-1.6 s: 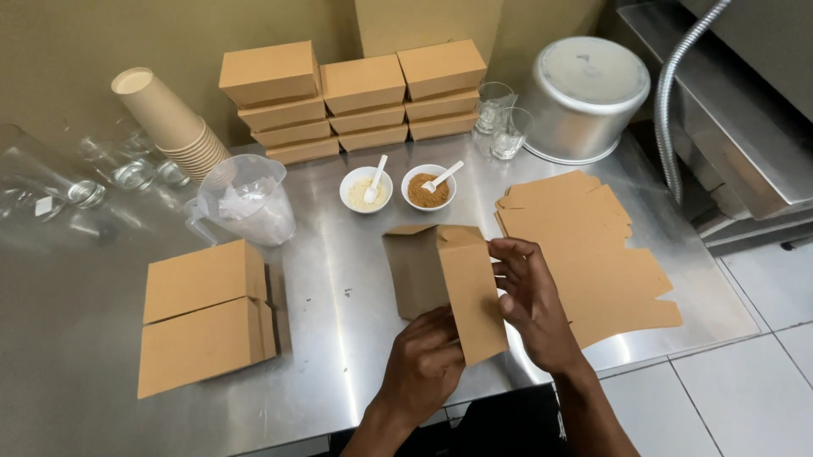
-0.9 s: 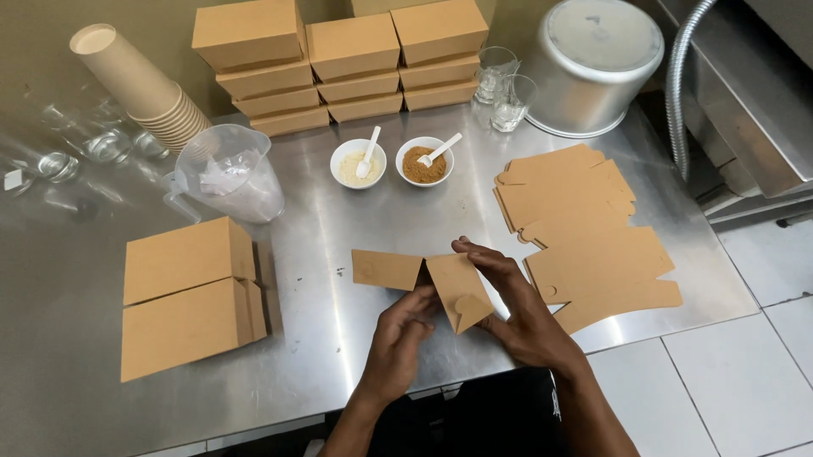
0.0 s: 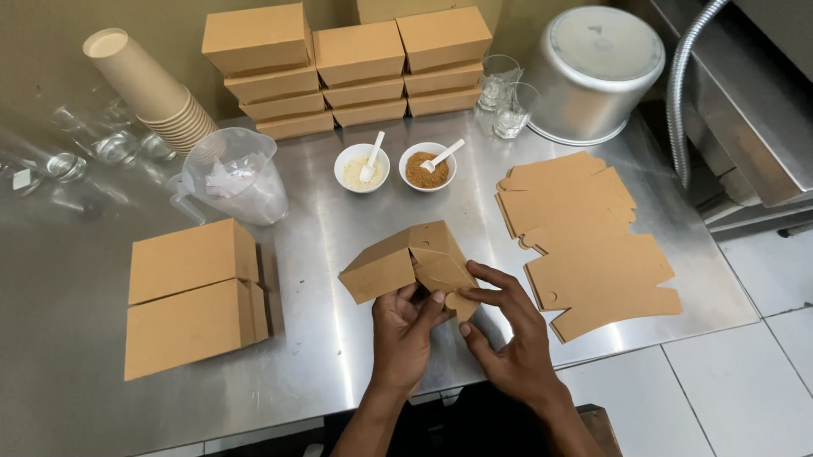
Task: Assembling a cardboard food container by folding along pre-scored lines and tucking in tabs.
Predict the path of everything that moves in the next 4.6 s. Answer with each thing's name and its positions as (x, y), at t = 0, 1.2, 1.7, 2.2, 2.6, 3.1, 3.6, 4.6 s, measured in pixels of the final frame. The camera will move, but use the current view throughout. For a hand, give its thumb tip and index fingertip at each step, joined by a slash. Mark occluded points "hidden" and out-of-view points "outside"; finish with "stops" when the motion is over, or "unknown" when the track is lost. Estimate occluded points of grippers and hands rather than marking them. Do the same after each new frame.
brown cardboard clamshell food box: (409, 264) (403, 263) (405, 267) (407, 276) (412, 287) (418, 283) (417, 282) (407, 274)
left hand: (442, 291)/(424, 253) (432, 284)/(431, 255) (432, 285)/(434, 259) (435, 291)/(445, 273) (435, 293)/(452, 284) (438, 294)/(457, 279) (437, 292)/(457, 277) (427, 281)/(446, 265)
right hand: (464, 321)/(464, 293) (455, 308)/(469, 293) (453, 312)/(468, 309) (466, 303)/(481, 310) (469, 293)/(486, 310) (466, 289)/(486, 305) (462, 292)/(487, 302) (460, 282)/(472, 290)

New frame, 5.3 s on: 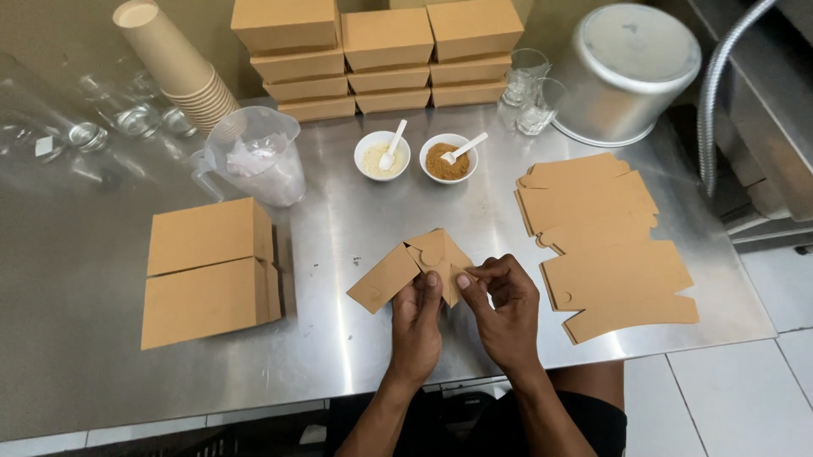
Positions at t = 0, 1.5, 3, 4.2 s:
left hand: (434, 274)/(454, 261) (457, 275)/(465, 278) (443, 278)/(458, 291) (408, 305)/(421, 311)
right hand: (460, 277)/(471, 282) (468, 279)/(479, 311) (465, 285)/(474, 320) (436, 301)/(430, 296)

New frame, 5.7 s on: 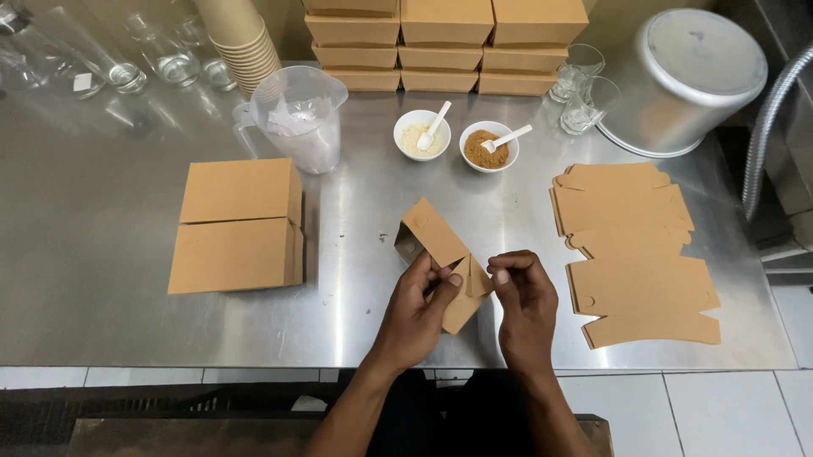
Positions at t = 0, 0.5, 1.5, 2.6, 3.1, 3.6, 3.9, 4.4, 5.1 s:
brown cardboard clamshell food box: (445, 260) (448, 264) (450, 262) (452, 249) (439, 231) (470, 226) (464, 225) (448, 242) (444, 244)
left hand: (457, 274)/(463, 273) (461, 276)/(458, 286) (472, 276)/(463, 280) (475, 266)/(494, 263) (486, 258)/(488, 251) (500, 293)/(488, 274) (500, 286)/(497, 268) (436, 239)/(442, 228) (413, 242)/(415, 237)
right hand: (500, 269)/(492, 266) (490, 273)/(490, 280) (485, 274)/(493, 285) (496, 259)/(493, 260) (499, 257)/(493, 241) (530, 238)/(542, 205) (523, 209)/(533, 188) (497, 210)/(513, 186) (476, 241)/(474, 247)

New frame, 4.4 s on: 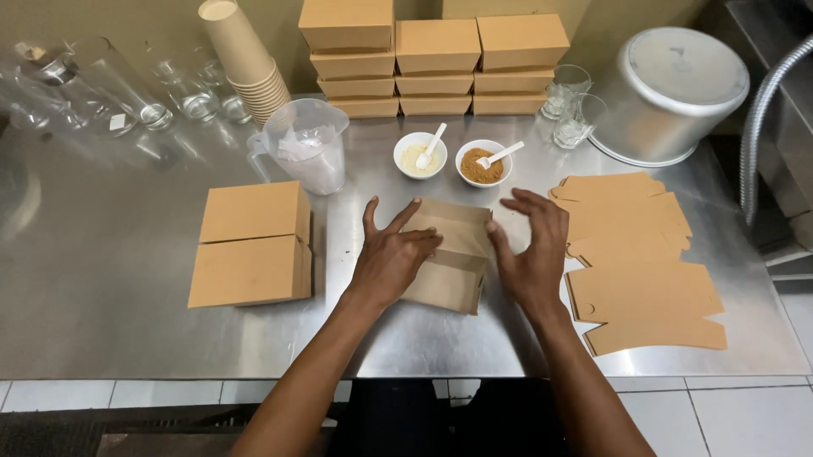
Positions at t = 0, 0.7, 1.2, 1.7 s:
brown cardboard clamshell food box: (445, 255) (442, 257) (411, 255) (411, 246)
left hand: (433, 253)/(440, 242) (412, 256)/(414, 252) (412, 253)/(403, 250) (406, 239)/(398, 212)
right hand: (489, 223)/(502, 200) (472, 253)/(470, 259) (460, 230)/(450, 230) (494, 232)/(490, 229)

